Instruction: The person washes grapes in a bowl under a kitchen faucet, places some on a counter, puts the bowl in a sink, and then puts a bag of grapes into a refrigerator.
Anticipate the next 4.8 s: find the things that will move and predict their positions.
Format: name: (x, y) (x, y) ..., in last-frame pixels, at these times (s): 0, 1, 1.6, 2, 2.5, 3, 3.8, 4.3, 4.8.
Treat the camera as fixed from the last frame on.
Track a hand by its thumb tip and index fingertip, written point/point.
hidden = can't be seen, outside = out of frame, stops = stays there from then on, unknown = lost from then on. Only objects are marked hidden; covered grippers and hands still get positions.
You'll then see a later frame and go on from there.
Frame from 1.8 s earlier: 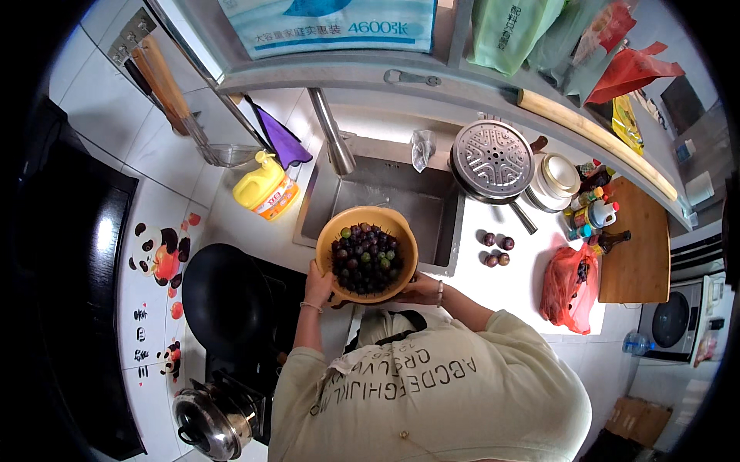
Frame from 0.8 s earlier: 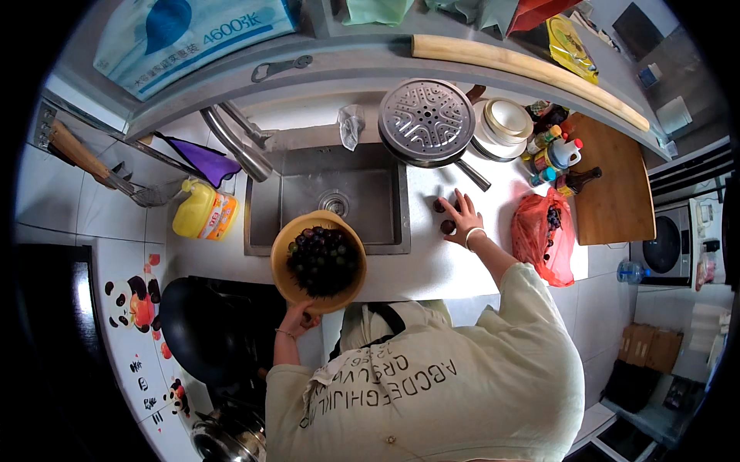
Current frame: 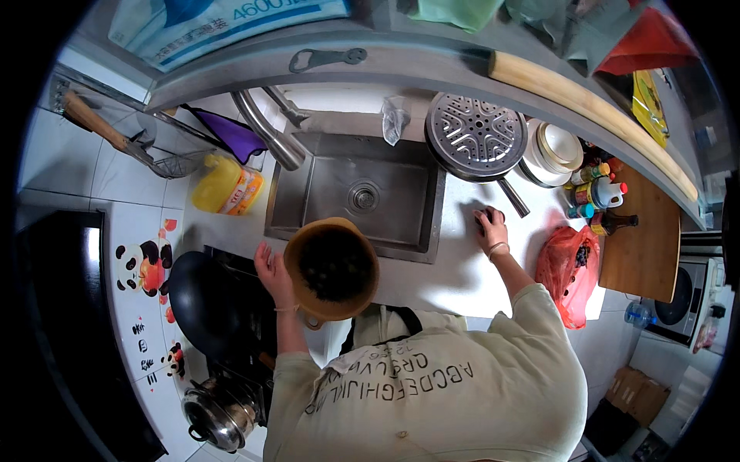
handful of dark plums: (484, 217) (304, 182) (319, 179) (326, 181) (325, 186) (311, 185) (301, 195) (301, 188) (310, 188)
small reddish plum: hidden hidden hidden hidden hidden (485, 236) (324, 179) (311, 126) hidden
left hand: (277, 251)/(265, 241) (292, 173)/(309, 166) (308, 166)/(321, 165) (311, 161)/(330, 160) (311, 169)/(325, 167) (295, 167)/(312, 168) (286, 180)/(299, 183) (315, 183)/(308, 183) (326, 194)/(311, 186)
right hand: (482, 232)/(476, 213) (333, 133)/(337, 120) (304, 125)/(306, 115) (326, 134)/(329, 127) (391, 150)/(387, 145) (488, 240)/(484, 233) (320, 169)/(321, 169) (307, 138)/(313, 133) (369, 177)/(369, 170)

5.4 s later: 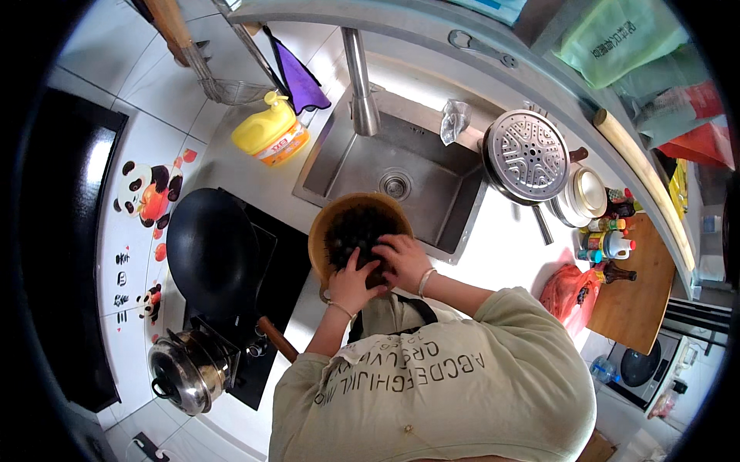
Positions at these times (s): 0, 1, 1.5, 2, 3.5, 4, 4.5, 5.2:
yellow colander bowl of grapes: (361, 239) (482, 340) (525, 437) (595, 410) (673, 186) (663, 122) (647, 79) (600, 24)
handful of dark plums: (368, 268) (524, 169) stops
left hand: (380, 289)/(374, 261) (436, 327)/(445, 307) (510, 419)/(513, 413) (584, 398)/(584, 394) (662, 189)/(658, 193) (652, 128)/(649, 126) (638, 81)/(634, 78) (598, 39)/(594, 39)
right hand: (391, 271)/(381, 247) (464, 372)/(481, 357) (498, 449)/(505, 443) (570, 423)/(573, 419) (666, 206)/(665, 201) (662, 137)/(659, 132) (648, 93)/(646, 91) (603, 36)/(601, 33)

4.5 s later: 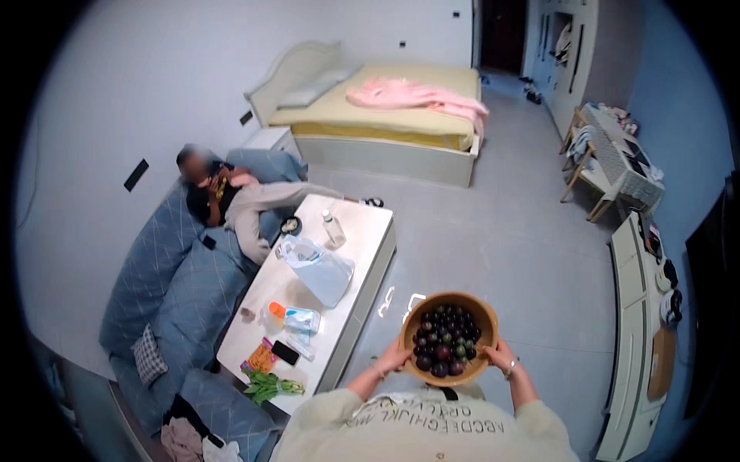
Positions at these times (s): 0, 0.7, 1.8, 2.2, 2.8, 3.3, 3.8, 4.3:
yellow colander bowl of grapes: (449, 338) (381, 184) (324, 203) (324, 203) (324, 203) hidden hidden hidden
left hand: (414, 353)/(415, 339) (356, 249)/(354, 251) (388, 238)/(386, 242) (407, 279)/(404, 284) (468, 403)/(465, 405) outside unknown
right hand: (486, 347)/(486, 338) (412, 202)/(410, 196) (369, 204)/(373, 209) (390, 251)/(391, 253) (403, 393)/(399, 388) outside unknown

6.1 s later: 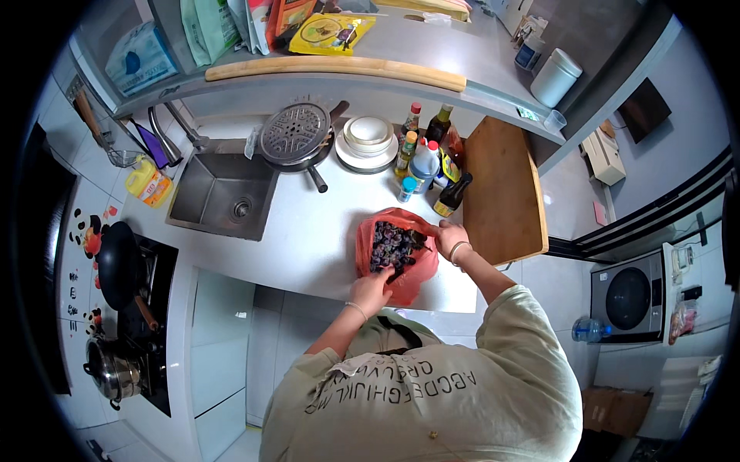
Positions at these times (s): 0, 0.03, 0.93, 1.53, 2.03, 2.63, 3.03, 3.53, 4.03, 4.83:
red plastic bag of grapes: (397, 253) (398, 252) (408, 235) (416, 253) (408, 251) (407, 253) (409, 254) (404, 259) (399, 260) (402, 284)
left hand: (393, 287)/(395, 265) (391, 292)/(394, 273) (364, 260)/(358, 257) (406, 261)/(406, 251) (407, 261)/(400, 257) (396, 253)/(388, 251) (398, 251)/(391, 250) (363, 262)/(359, 257) (402, 254)/(404, 258) (405, 281)/(401, 277)
right hand: (437, 238)/(431, 231) (438, 236)/(434, 228) (432, 228)/(428, 227) (407, 261)/(410, 270) (414, 252)/(410, 257) (412, 274)/(409, 272) (415, 249)/(413, 252) (439, 262)/(435, 270) (418, 256)/(417, 256) (398, 272)/(393, 271)

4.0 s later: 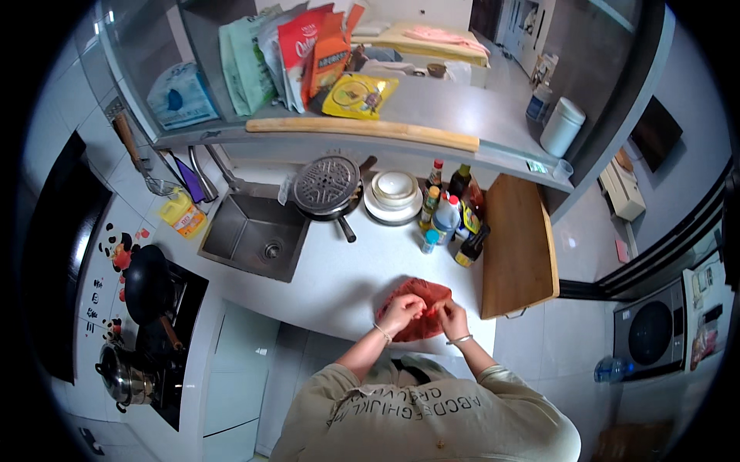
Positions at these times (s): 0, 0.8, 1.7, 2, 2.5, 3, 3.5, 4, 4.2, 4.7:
red plastic bag of grapes: (417, 308) (416, 327) outside outside outside outside outside hidden hidden hidden
left hand: (421, 304)/(423, 307) (423, 328)/(418, 324) unknown
right hand: (436, 305)/(435, 306) (417, 320)/(412, 319) outside outside outside outside outside unknown

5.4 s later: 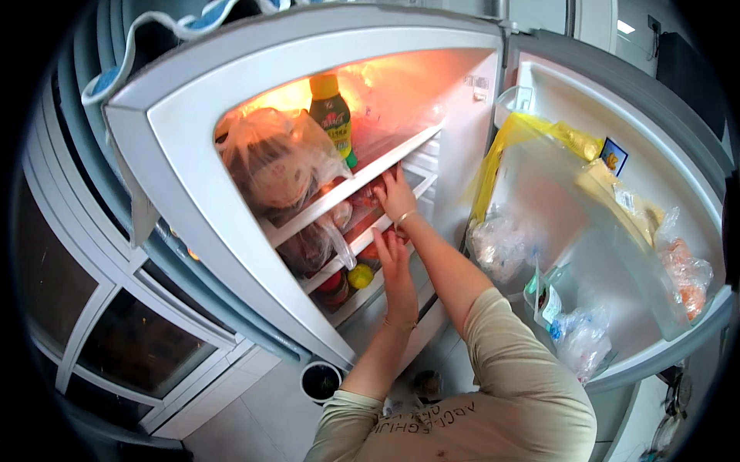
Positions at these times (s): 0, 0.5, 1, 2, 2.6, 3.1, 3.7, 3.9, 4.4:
red plastic bag of grapes: (372, 199) (382, 185) (382, 185) hidden hidden hidden hidden hidden hidden
maroon upper refrigerator door: (590, 219) (590, 219) (583, 267) (490, 271) outside hidden hidden hidden hidden
left hand: (401, 245)/(379, 231) (435, 362)/(443, 354) (493, 429)/(499, 421) (397, 415)/(386, 379) outside unknown
right hand: (380, 187)/(387, 164) (445, 391)/(440, 384) (551, 398)/(566, 380) (427, 447)/(442, 430) outside unknown

